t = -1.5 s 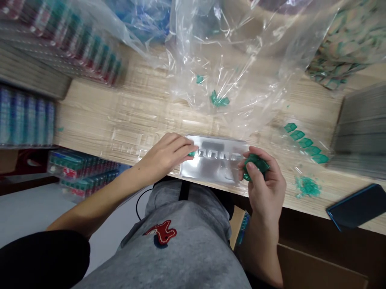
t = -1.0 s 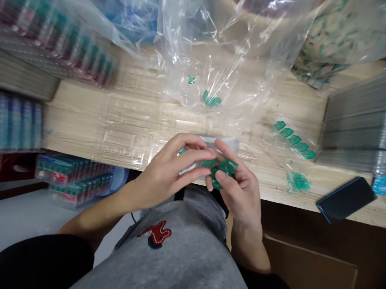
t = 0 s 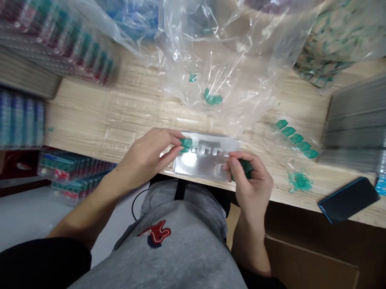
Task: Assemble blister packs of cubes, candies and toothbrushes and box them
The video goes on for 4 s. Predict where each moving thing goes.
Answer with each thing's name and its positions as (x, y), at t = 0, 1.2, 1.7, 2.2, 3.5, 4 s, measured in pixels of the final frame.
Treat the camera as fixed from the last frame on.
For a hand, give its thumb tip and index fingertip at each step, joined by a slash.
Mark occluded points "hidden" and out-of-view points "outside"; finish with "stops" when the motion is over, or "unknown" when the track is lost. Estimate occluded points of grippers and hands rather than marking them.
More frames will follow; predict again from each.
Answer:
handful of green plastic cubes: (244, 168) (227, 178) (235, 184) (243, 180) (245, 181) (241, 186)
green plastic cube: hidden hidden (221, 169) (203, 151) (210, 155) hidden
green plastic cube: hidden hidden hidden hidden (241, 166) (228, 163)
left hand: (182, 150)/(182, 151) (223, 172)/(234, 169) (215, 173)/(225, 167) (199, 156)/(209, 150) (216, 166)/(221, 153) (222, 164)/(231, 157)
right hand: (229, 159)/(227, 155) (211, 181)/(239, 137) (222, 173)/(222, 171) (243, 165)/(234, 165) (237, 173)/(244, 148) (231, 173)/(235, 164)

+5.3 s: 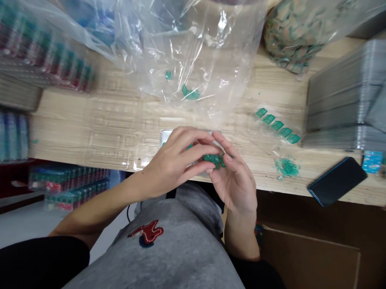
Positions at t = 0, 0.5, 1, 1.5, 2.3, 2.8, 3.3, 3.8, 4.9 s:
clear plastic blister tray: (188, 154) (188, 154) (188, 154) (188, 154) (188, 154) (188, 154) (186, 152) (185, 150) (198, 164)
handful of green plastic cubes: (214, 161) (215, 164) (210, 158) (211, 160) (213, 167) (231, 153) (235, 151) (238, 150) (232, 183)
green plastic cube: hidden hidden hidden hidden hidden (165, 145) (165, 145) (165, 145) (172, 151)
green plastic cube: hidden hidden hidden hidden hidden (177, 145) (177, 145) (177, 145) (185, 152)
green plastic cube: (187, 146) (187, 146) (187, 146) (187, 146) (187, 146) (187, 146) (187, 146) (187, 146) (199, 155)
green plastic cube: hidden hidden hidden hidden (201, 146) (201, 146) (201, 146) (201, 146) (213, 156)
green plastic cube: hidden hidden hidden hidden hidden (217, 148) (211, 146) (212, 144) (227, 159)
left hand: (212, 161)/(220, 155) (207, 161)/(210, 156) (203, 163)/(208, 160) (205, 168)/(209, 166) (194, 166)/(201, 165) (184, 171)/(184, 172) (185, 171)/(185, 175) (185, 168)/(182, 175) (181, 187)/(187, 191)
right hand: (222, 152)/(214, 134) (218, 155)/(211, 133) (216, 155)/(208, 137) (218, 162)/(211, 136) (200, 168)/(200, 155) (220, 153)/(213, 143) (214, 149)/(204, 145) (225, 144)/(217, 136) (235, 173)/(215, 167)

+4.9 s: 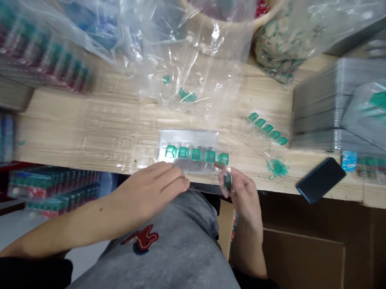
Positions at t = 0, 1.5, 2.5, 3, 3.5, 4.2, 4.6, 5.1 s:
clear plastic blister tray: (196, 163) (264, 131) stops
handful of green plastic cubes: (228, 181) (214, 155) hidden hidden hidden hidden hidden hidden
green plastic cube: (171, 152) (250, 112) stops
green plastic cube: (183, 153) (257, 118) stops
green plastic cube: (197, 155) (265, 125) stops
green plastic cube: (210, 157) (272, 132) stops
green plastic cube: (223, 159) (279, 139) stops
green plastic cube: hidden hidden (182, 160) (176, 175) (152, 150) (158, 139) (162, 139) (164, 143)
green plastic cube: hidden hidden (205, 157) (183, 183) (189, 163) (202, 161) (201, 158) (200, 155)
right hand: (230, 171)/(211, 167) (213, 161)/(213, 145) (206, 160)/(199, 141) (179, 177)/(167, 172) (184, 167)/(177, 154) (197, 161)/(193, 149) (197, 161)/(194, 147) (200, 161)/(198, 140)

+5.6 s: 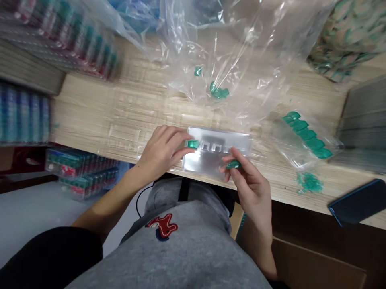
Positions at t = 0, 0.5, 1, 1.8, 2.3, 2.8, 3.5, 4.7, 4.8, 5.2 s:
green plastic cube: (233, 165) (225, 165) (224, 173) (227, 170) (215, 178) (214, 174) (215, 182) (214, 179) (213, 178) (212, 183)
left hand: (194, 150)/(194, 139) (203, 162)/(211, 152) (211, 169)/(218, 173) (213, 180)/(229, 179) (214, 181)/(224, 174) (209, 175)/(221, 168) (208, 182)/(221, 177) (203, 179)/(209, 185) (201, 175)/(208, 181) (202, 178)/(218, 180)
right hand: (231, 169)/(234, 148) (225, 172)/(228, 146) (218, 182)/(225, 163) (229, 180)/(229, 167) (228, 187)/(238, 169) (217, 185)/(210, 176) (221, 191)/(209, 192) (221, 191)/(209, 183) (218, 191)/(208, 182) (229, 200)/(215, 193)

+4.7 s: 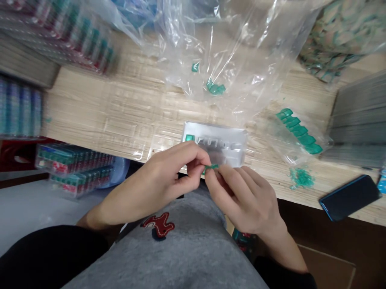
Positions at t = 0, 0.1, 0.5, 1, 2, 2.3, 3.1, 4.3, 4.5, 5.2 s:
green plastic cube: (209, 169) (208, 167) (207, 171) (206, 171) (205, 171) (225, 160) (340, 198) hidden hidden hidden
green plastic cube: hidden hidden hidden hidden hidden hidden hidden hidden (227, 70) (229, 156)
left hand: (199, 169)/(204, 174) (197, 165)/(203, 170) (197, 166)/(213, 168) (198, 163)/(207, 168) (195, 161)/(215, 162) (213, 152)/(239, 143) (219, 64)/(210, 69) (248, 48)/(243, 46) (224, 74)/(222, 71) (216, 151)/(219, 158)
right hand: (217, 180)/(204, 173) (214, 180)/(203, 172) (223, 187)/(210, 181) (215, 189)/(201, 183) (221, 171)/(217, 163) (228, 165)/(227, 145) (355, 195)/(353, 192) (362, 182)/(359, 169) (353, 179)/(355, 164) (217, 163)/(228, 139)

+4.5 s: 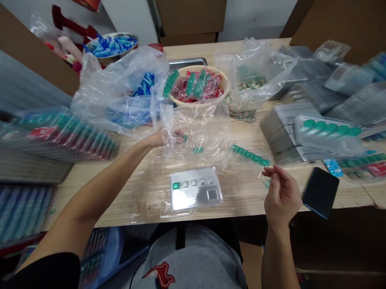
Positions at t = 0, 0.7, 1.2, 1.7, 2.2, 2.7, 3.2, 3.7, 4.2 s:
green plastic cube: (184, 138) (190, 186) (191, 201) (199, 180) (184, 182) stops
green plastic cube: hidden hidden hidden (150, 190) (156, 196) (171, 198) (178, 201) (176, 203) (173, 202)
left hand: (184, 140)/(182, 139) (182, 186)/(185, 189) (178, 198)/(188, 196) (155, 188)/(157, 181) (157, 191)/(163, 189) (169, 196)/(171, 192) (172, 202)/(178, 197) (175, 210)/(176, 212) (170, 206)/(172, 208)
right hand: (274, 175)/(272, 166) (184, 193)/(183, 178) (190, 199)/(186, 188) (196, 186)/(193, 178) (178, 185)/(181, 182) (176, 203)/(170, 193) (179, 204)/(179, 198) (178, 203)/(177, 200) (177, 207)/(175, 203)

